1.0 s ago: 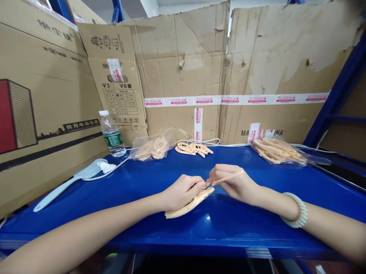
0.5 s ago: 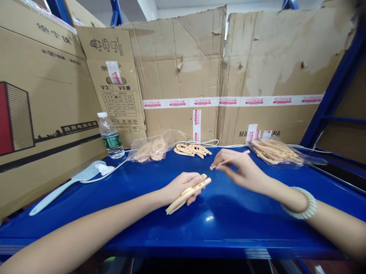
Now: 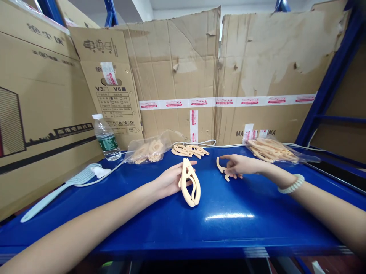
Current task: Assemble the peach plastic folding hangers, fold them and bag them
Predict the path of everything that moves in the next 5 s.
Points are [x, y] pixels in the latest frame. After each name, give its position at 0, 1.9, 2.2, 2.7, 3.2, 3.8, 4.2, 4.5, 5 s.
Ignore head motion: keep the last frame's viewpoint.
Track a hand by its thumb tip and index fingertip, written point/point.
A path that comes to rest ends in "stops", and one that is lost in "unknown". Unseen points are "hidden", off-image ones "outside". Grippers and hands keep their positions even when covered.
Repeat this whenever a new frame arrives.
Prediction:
peach folding hanger body: [186, 183] [189, 188] [189, 187] [189, 188] [190, 188] [190, 182] [188, 177] [189, 176] [190, 174]
peach plastic hanger arm: [197, 184] [194, 187] [194, 185] [192, 187] [192, 188] [211, 179] [217, 172] [219, 162] [219, 169]
left hand: [189, 168]/[196, 162] [196, 175]/[193, 164] [194, 175]/[193, 164] [194, 175]/[193, 164] [196, 172]/[193, 161] [195, 168]/[192, 159] [188, 164]/[192, 169] [189, 163]/[192, 167] [193, 174]/[193, 165]

